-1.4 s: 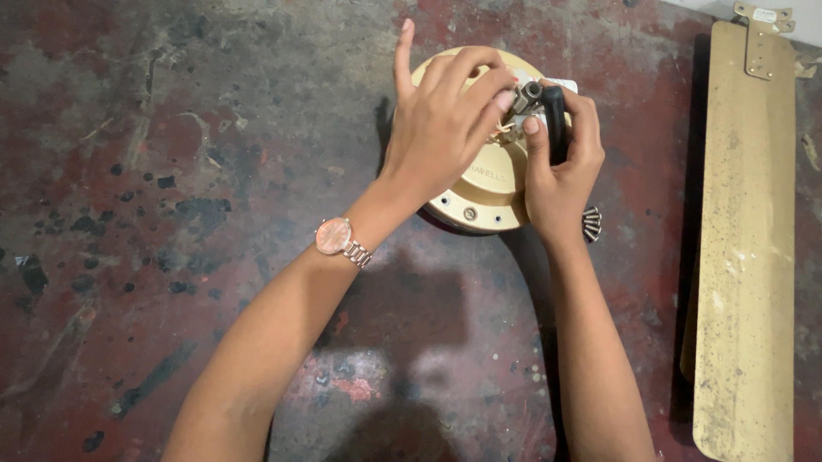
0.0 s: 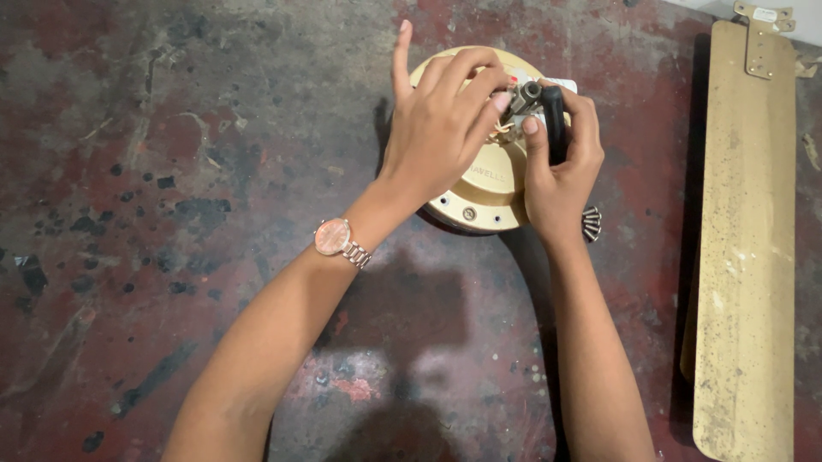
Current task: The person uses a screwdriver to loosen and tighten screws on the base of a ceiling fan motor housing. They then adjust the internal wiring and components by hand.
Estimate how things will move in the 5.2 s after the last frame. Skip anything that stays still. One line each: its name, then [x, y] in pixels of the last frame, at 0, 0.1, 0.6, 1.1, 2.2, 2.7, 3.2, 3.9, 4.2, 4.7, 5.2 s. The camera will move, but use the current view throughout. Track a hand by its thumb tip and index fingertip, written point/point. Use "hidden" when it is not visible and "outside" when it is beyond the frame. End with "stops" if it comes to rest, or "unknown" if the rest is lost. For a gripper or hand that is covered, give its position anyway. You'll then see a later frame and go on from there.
right hand: [528, 113]/[546, 91] [528, 112]/[546, 91] [528, 113]/[546, 91] [528, 114]/[546, 89] [534, 114]/[550, 92] [552, 113]/[566, 99] [544, 113]/[565, 96] stops

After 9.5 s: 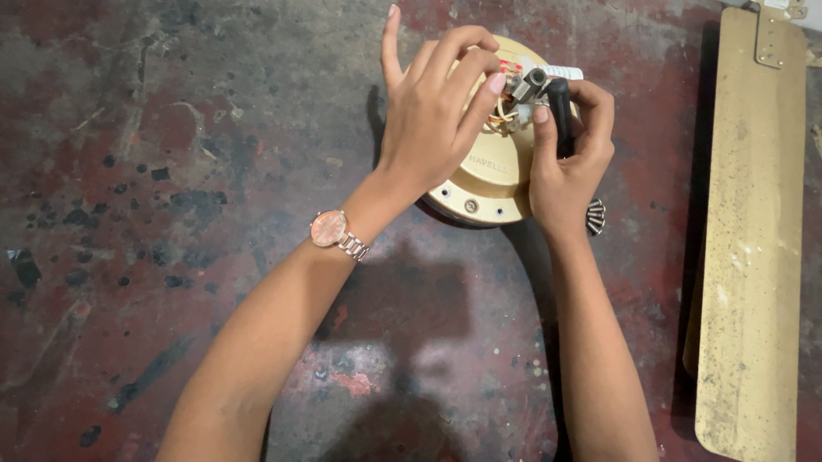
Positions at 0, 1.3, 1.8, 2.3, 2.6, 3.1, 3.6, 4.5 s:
left hand: [500, 78]/[494, 72] [502, 88]/[508, 77] [503, 88]/[498, 74] [502, 88]/[507, 71] [503, 85]/[496, 72] [498, 85]/[507, 72] [487, 87]/[506, 49] [500, 83]/[500, 70]

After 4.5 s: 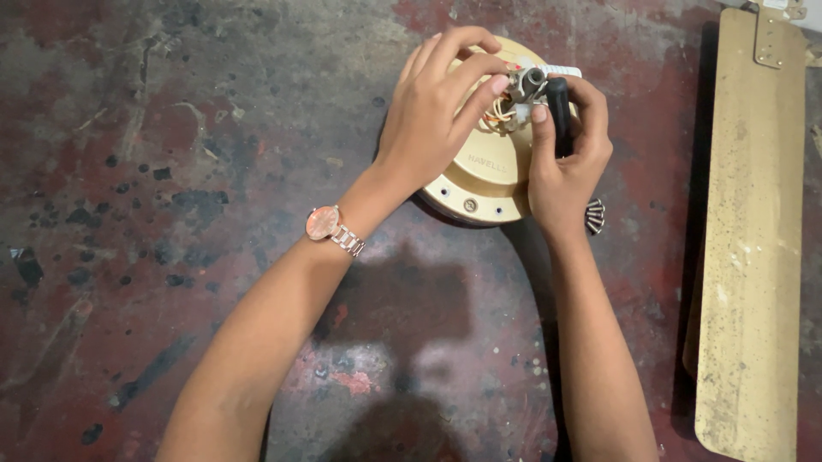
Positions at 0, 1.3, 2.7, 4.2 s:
left hand: [500, 83]/[500, 71] [501, 89]/[504, 70] [506, 91]/[511, 69] [504, 93]/[511, 53]

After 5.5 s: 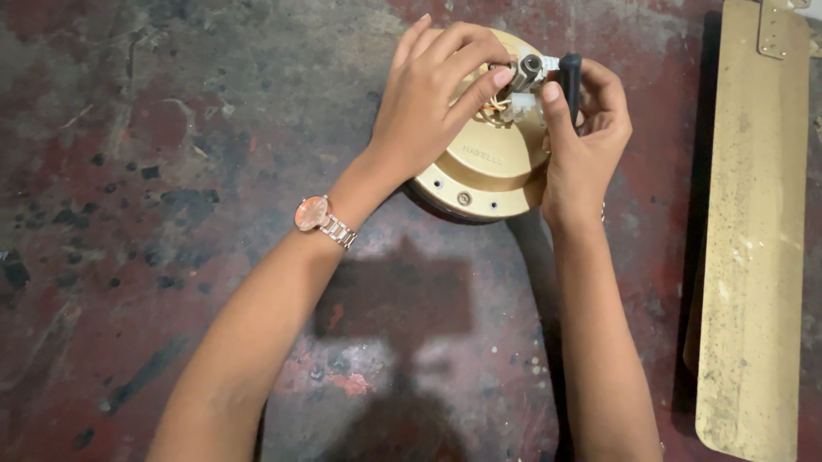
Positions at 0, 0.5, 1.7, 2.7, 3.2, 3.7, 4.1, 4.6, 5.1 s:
left hand: [505, 76]/[499, 65] [510, 84]/[506, 46] [511, 80]/[510, 58] [510, 75]/[511, 59] [512, 77]/[512, 62] [519, 77]/[508, 60] [512, 78]/[509, 65] [508, 75]/[507, 62] [510, 72]/[504, 58]

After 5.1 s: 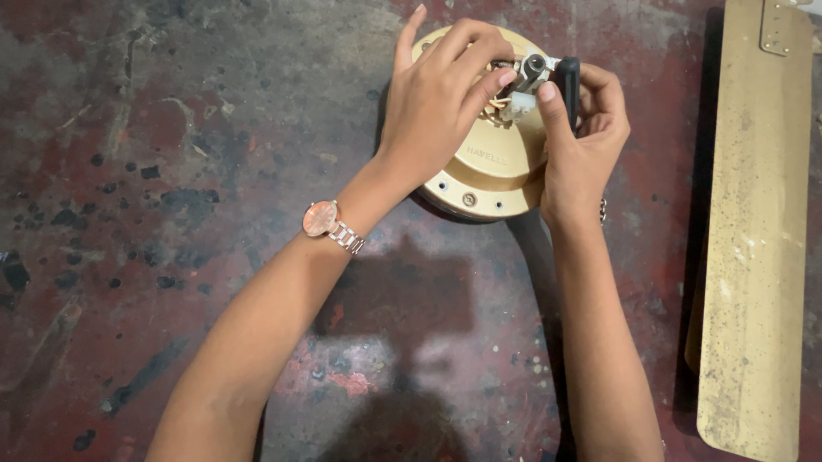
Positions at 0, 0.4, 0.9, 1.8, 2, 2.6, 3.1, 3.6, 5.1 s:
left hand: [510, 72]/[504, 58] [515, 79]/[505, 64] [511, 77]/[504, 65] [495, 76]/[513, 58] [493, 82]/[511, 61] [487, 75]/[494, 76] [489, 80]/[494, 75] [491, 79]/[494, 70] [500, 74]/[511, 51]

